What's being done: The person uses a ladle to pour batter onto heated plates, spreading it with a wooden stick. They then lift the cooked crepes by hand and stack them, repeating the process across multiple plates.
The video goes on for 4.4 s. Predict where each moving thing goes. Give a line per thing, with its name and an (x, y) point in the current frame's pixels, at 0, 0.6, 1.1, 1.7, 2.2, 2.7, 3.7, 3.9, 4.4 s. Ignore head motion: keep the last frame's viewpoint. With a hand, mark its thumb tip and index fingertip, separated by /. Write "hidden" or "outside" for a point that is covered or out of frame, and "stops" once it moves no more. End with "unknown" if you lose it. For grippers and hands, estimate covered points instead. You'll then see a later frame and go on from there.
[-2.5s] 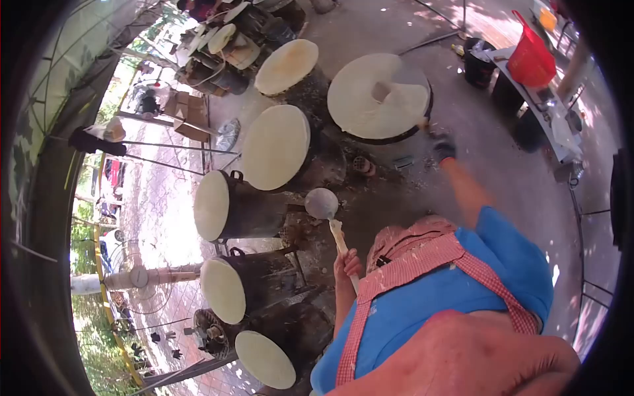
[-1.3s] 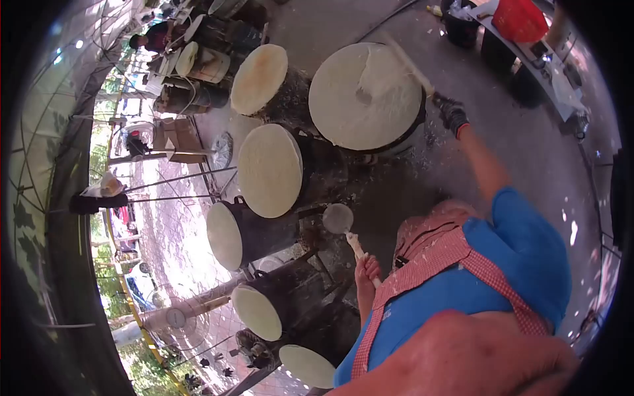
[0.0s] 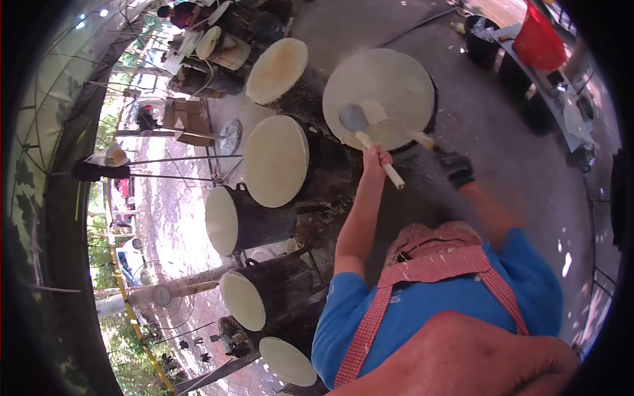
metal ladle with wooden handle: (368, 143) (346, 203) (339, 281) (323, 329) (309, 317) (315, 327) (357, 364) (355, 370) (359, 378)
flat wooden spreading stick: (408, 131) (366, 160) (307, 194) (262, 274) (270, 319) (218, 347) outside outside outside
thin round crepe: (243, 300) (243, 300) (243, 300) (243, 300) (242, 302) (217, 316) outside outside outside
left hand: (376, 141)/(375, 145) (349, 207)/(351, 208) (341, 279)/(343, 281) (327, 330)/(330, 331) (312, 318)/(310, 314) (316, 326)/(319, 324) (357, 361)/(357, 358) (353, 367)/(352, 364) (359, 378)/(357, 376)
right hand: (442, 156)/(437, 147) (423, 181)/(423, 166) (350, 187)/(351, 185) (279, 257)/(277, 250) (254, 287)/(251, 293) (198, 320)/(197, 319) outside outside/(282, 395) outside

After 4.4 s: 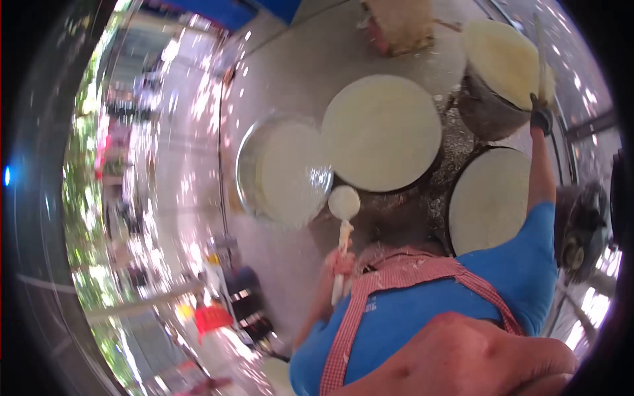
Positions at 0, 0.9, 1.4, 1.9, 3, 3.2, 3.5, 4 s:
metal ladle with wooden handle: (344, 238) (282, 209) (136, 216) (220, 211) (526, 328) (528, 337) (531, 326) (493, 287)
flat wooden spreading stick: (541, 59) (304, 202) (184, 160) (296, 217) (489, 379) (502, 361) (511, 347) (501, 355)
left hand: (339, 244)/(350, 238) (283, 210)/(283, 211) (148, 222)/(144, 217) (226, 226)/(224, 231) (516, 324)/(531, 326) (519, 334)/(535, 337) (516, 326)/(534, 324) (475, 289)/(493, 282)
right hand: (532, 95)/(541, 101) (323, 213)/(329, 205) (235, 193)/(231, 179) (331, 267)/(332, 260) (455, 387)/(461, 385) (472, 372)/(476, 369) (488, 359)/(490, 354) (481, 360)/(484, 356)

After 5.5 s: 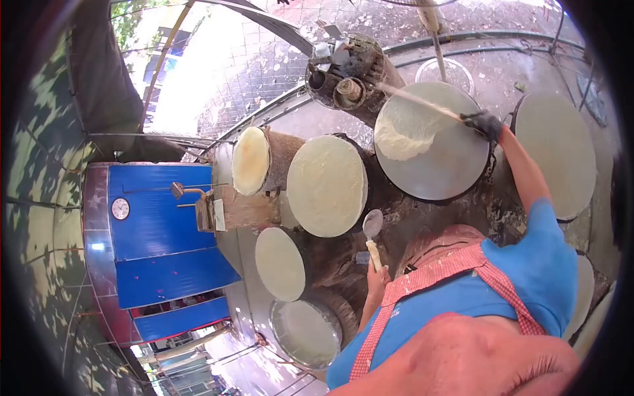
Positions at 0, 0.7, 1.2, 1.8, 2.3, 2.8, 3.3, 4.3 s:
metal ladle with wooden handle: (372, 247) (372, 268) (361, 277) (339, 299) (339, 303) (376, 280) (383, 274) (371, 233)
flat wooden spreading stick: (424, 103) (438, 165) (471, 180) (446, 213) (462, 187) (436, 202) (455, 146) (468, 169)
left hand: (388, 267)/(376, 253) (387, 283)/(374, 272) (373, 293)/(362, 279) (337, 315)/(341, 311) (341, 322)/(346, 306) (368, 292)/(370, 303) (379, 292)/(376, 300) (369, 237)/(368, 245)
right hand: (470, 123)/(466, 121) (491, 151)/(489, 151) (544, 189)/(544, 191) (451, 259)/(453, 253) (459, 225)/(464, 216) (463, 230)/(466, 223) (463, 169)/(464, 164) (493, 199)/(493, 196)

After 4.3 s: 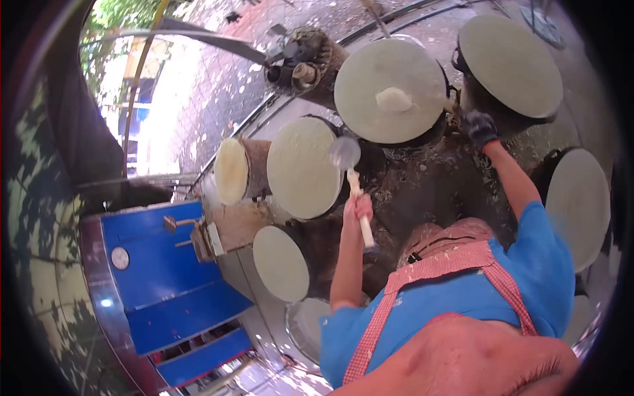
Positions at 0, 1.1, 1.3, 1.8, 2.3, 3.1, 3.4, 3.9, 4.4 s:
metal ladle with wooden handle: (355, 186) (425, 230) (470, 263) (499, 267) (463, 268) (454, 240) (468, 249) (467, 261) (472, 295)
flat wooden spreading stick: (431, 101) (504, 189) (548, 282) (528, 299) (535, 253) (552, 204) (568, 216) (532, 286) (540, 276)
left hand: (354, 192)/(355, 199) (418, 245)/(430, 234) (463, 264)/(473, 270) (494, 267)/(502, 273) (457, 270)/(467, 272) (449, 247)/(459, 241) (463, 255)/(473, 251) (462, 264)/(455, 272) (467, 299)/(472, 299)
right hand: (466, 121)/(466, 119) (505, 254)/(514, 245) (534, 306)/(539, 302) (508, 345)/(520, 341) (563, 279)/(569, 264) (593, 231)/(597, 221) (570, 281)/(578, 265) (503, 335)/(516, 329) (517, 324)/(518, 319)

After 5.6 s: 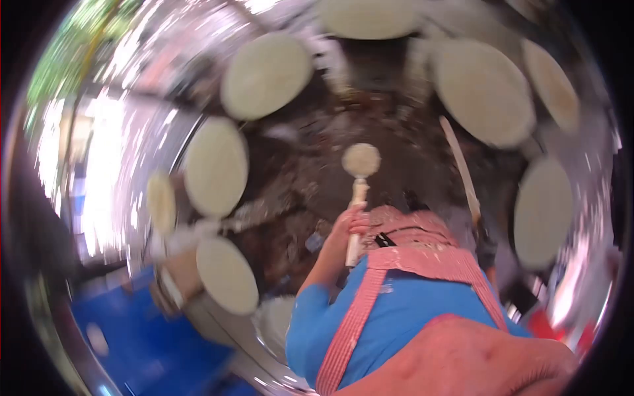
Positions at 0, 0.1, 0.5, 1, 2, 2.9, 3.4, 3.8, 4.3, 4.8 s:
metal ladle with wooden handle: (359, 198) (351, 204) (327, 261) (290, 289) (276, 271) hidden hidden (253, 283) (253, 291) (305, 339)
flat wooden spreading stick: (461, 170) (434, 163) (303, 146) (256, 206) (167, 197) hidden hidden (140, 175) (155, 211) (257, 316)
thin round crepe: (215, 166) (215, 166) (215, 166) (215, 166) (201, 172) hidden hidden (160, 207) stops
left hand: (362, 203)/(359, 212) (355, 208)/(355, 214) (333, 262)/(334, 265) (295, 290)/(299, 296) (282, 273)/(287, 281) unknown
right hand: (476, 232)/(481, 220) (458, 205)/(459, 190) (360, 149)/(355, 139) (291, 197)/(290, 183) (180, 167)/(180, 163) unknown

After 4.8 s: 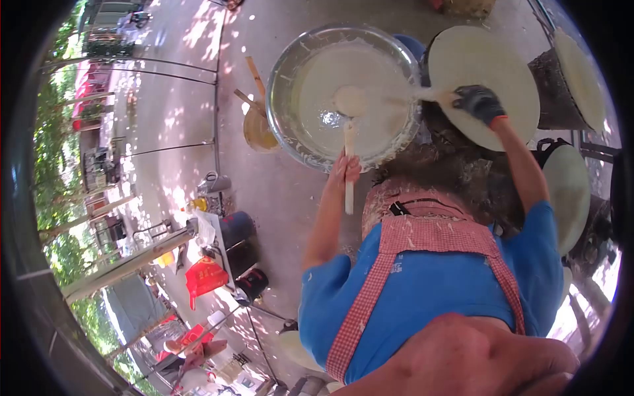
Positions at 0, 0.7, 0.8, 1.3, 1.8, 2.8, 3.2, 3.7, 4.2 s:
metal ladle with wooden handle: (350, 142) (299, 132) (263, 140) (284, 162) (393, 154) (571, 198) (600, 191) (525, 180) (514, 180)
flat wooden spreading stick: (421, 96) (383, 133) (396, 118) (393, 148) (451, 175) (566, 259) (571, 247) (564, 203) (576, 224)
left hand: (351, 157)/(352, 149) (302, 133)/(300, 137) (266, 138)/(268, 138) (280, 158)/(281, 164) (381, 158)/(382, 164) (567, 206)/(577, 193) (587, 200)/(602, 188) (510, 194)/(525, 173) (504, 204)/(511, 179)
right hand: (458, 105)/(462, 95) (420, 166)/(429, 153) (425, 150)/(433, 133) (426, 167)/(426, 160) (461, 232)/(467, 230) (542, 284)/(546, 279) (552, 262)/(555, 260) (547, 227)/(548, 228) (559, 257)/(559, 251)

